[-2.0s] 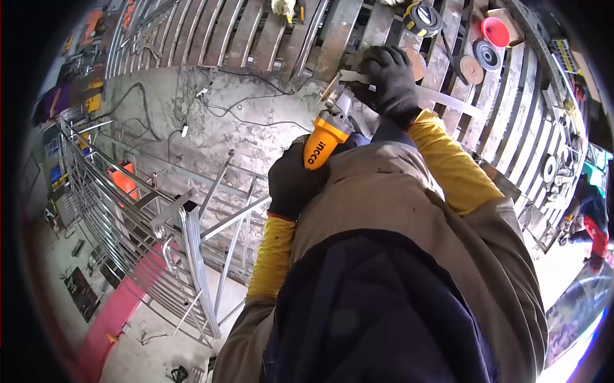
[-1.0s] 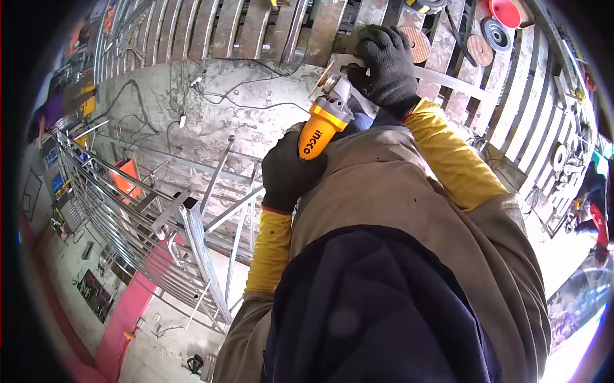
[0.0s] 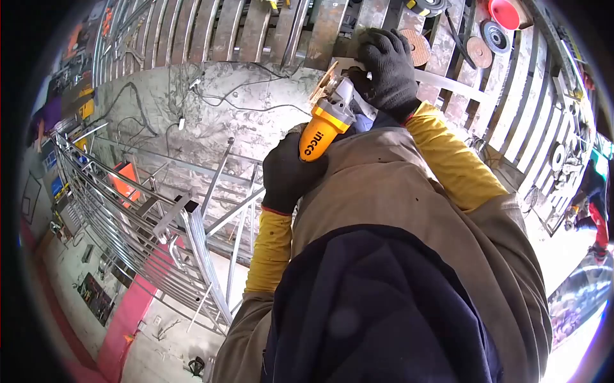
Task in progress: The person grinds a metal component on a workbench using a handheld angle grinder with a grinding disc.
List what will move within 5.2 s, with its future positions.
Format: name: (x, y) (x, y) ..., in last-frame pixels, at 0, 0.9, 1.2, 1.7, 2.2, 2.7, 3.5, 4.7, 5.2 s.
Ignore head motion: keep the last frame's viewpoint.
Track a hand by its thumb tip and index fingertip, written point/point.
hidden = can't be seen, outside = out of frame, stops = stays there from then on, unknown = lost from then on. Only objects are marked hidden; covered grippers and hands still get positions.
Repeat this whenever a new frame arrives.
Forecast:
yellow Ingco angle grinder: (322, 127) (321, 127) (321, 127) (321, 126) (321, 125) (320, 127) (318, 126) (295, 147) (284, 151)
flat metal strip: (419, 77) (418, 76) (419, 76) (419, 76) (419, 76) (419, 76) (421, 76) (392, 71) (411, 78)
left hand: (323, 156)/(306, 132) (321, 154)/(305, 128) (320, 153)/(305, 125) (321, 155)/(305, 128) (318, 155)/(306, 128) (317, 155)/(304, 131) (315, 153)/(301, 129) (306, 175)/(286, 153) (297, 175)/(278, 161)
right hand: (355, 70)/(357, 52) (356, 69)/(358, 50) (356, 69)/(357, 50) (357, 69)/(359, 50) (356, 70)/(358, 49) (357, 68)/(359, 50) (356, 70)/(359, 50) (391, 67)/(388, 46) (375, 68)/(366, 58)

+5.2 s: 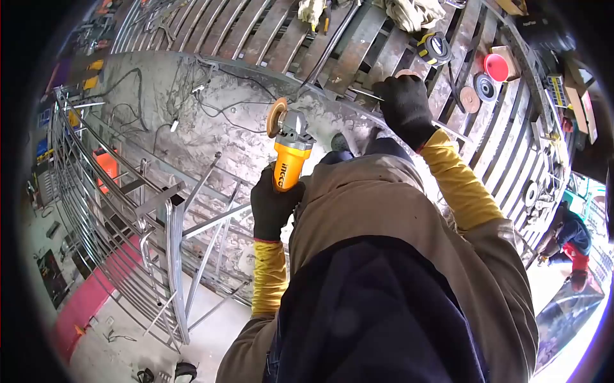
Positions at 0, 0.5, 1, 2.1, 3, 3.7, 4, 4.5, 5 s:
yellow Ingco angle grinder: (290, 159) (304, 160) (327, 153) (325, 150) stops
flat metal strip: (413, 113) (424, 121) stops
left hand: (298, 184)/(281, 168) (306, 185)/(291, 161) (322, 177)/(313, 151) (318, 176)/(310, 150) (322, 174)/(311, 150) (324, 175)/(312, 148) (322, 174)/(313, 145) stops
right hand: (385, 100)/(378, 91) (372, 110)/(377, 100) (363, 118)/(371, 104) stops

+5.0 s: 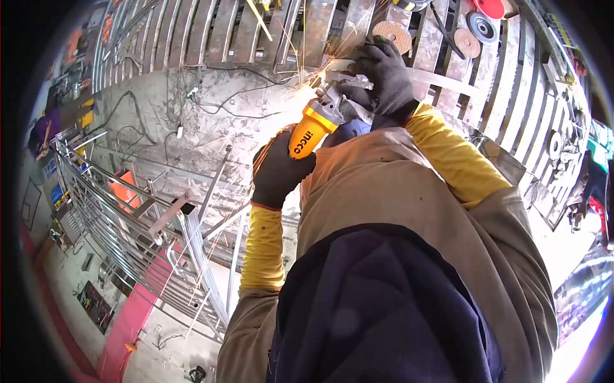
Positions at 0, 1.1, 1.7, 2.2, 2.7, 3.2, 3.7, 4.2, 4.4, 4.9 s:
yellow Ingco angle grinder: (313, 126) (311, 128) (311, 127) (311, 128) (312, 128) (311, 128) (309, 127) (313, 128) (313, 132) (284, 139)
left hand: (311, 152)/(299, 128) (308, 155)/(296, 132) (309, 155)/(296, 132) (306, 155)/(294, 133) (307, 156)/(294, 133) (306, 154)/(292, 133) (302, 154)/(289, 134) (307, 156)/(295, 137) (310, 161)/(295, 140) (300, 165)/(276, 145)
right hand: (345, 90)/(351, 67) (343, 90)/(350, 68) (344, 89)/(350, 69) (345, 85)/(351, 70) (346, 84)/(352, 69) (345, 85)/(354, 70) (346, 85)/(352, 68) (345, 84)/(352, 69) (347, 82)/(351, 69) (355, 71)/(357, 63)

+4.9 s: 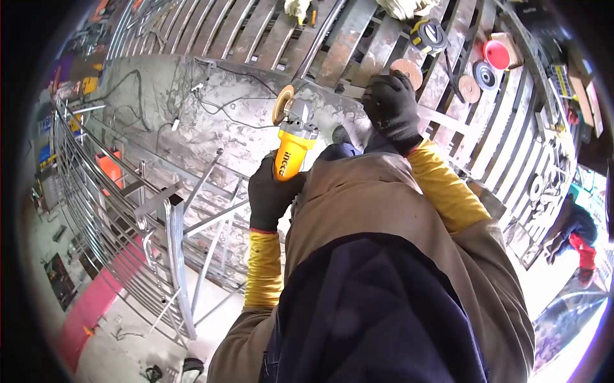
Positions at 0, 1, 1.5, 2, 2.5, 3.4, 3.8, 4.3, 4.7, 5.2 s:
yellow Ingco angle grinder: (293, 148) (273, 115) (255, 41) outside outside outside stops
flat metal strip: (420, 112) (408, 104) (408, 104) (408, 104) (410, 105) (259, 199) (201, 295) (150, 263) (114, 232) (115, 241)
left hand: (301, 176)/(282, 154) (297, 171)/(287, 157) (269, 79)/(267, 63) outside/(259, 6) outside/(262, 6) (332, 244)/(332, 228) (200, 312)/(198, 294) (111, 289)/(112, 277) (147, 262)/(144, 258) (160, 248)/(161, 251)
right hand: (368, 99)/(372, 93) (260, 140)/(259, 130) (301, 106)/(305, 63) (427, 129)/(429, 109) (421, 116)/(423, 98) (274, 210)/(263, 201) (207, 281)/(209, 280) (140, 247)/(129, 246) (130, 238)/(132, 229) (128, 238)/(131, 233)

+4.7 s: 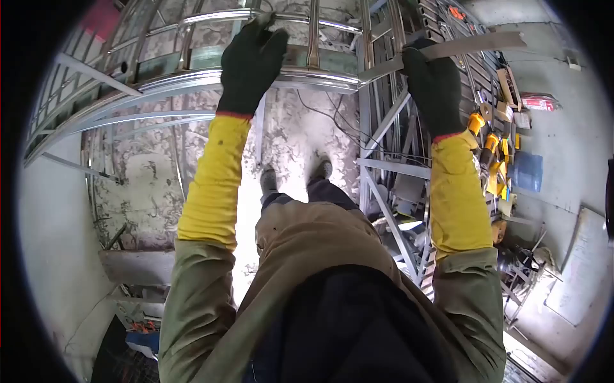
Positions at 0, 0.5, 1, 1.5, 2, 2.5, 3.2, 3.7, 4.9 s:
left hand: (288, 31)/(282, 22) (276, 51)/(265, 51) (273, 44)/(263, 41) (273, 44)/(264, 43) (274, 50)/(265, 48) (274, 48)/(267, 46) (276, 49)/(268, 42) (279, 48)/(272, 37) (265, 38)/(266, 37)
right hand: (406, 53)/(404, 54) (406, 48)/(403, 52) (406, 50)/(404, 52) (405, 50)/(404, 51) (404, 47)/(403, 49) (403, 49)/(402, 49) (401, 50)/(401, 47) (398, 49)/(402, 48) (407, 15)/(416, 9)

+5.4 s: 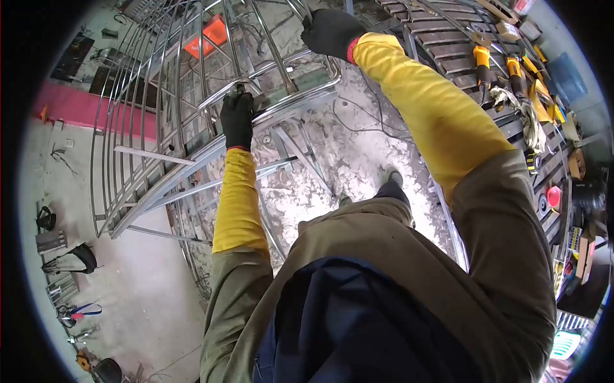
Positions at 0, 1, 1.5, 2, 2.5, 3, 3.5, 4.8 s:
flat metal strip: (300, 11) (302, 5) (304, 9) (305, 13) (307, 7) hidden hidden outside
left hand: (247, 97)/(249, 97) (248, 97)/(249, 93) (248, 102)/(250, 97) (246, 99)/(247, 94) (247, 99)/(250, 95) (248, 107)/(244, 98) (242, 100)/(240, 89) (276, 105)/(272, 94)
right hand: (305, 34)/(312, 31) (307, 41)/(314, 37) (317, 46)/(319, 47) (314, 46)/(319, 45) (307, 39)/(316, 37) (301, 42)/(306, 37) (301, 45)/(303, 45) (311, 43)/(317, 39)

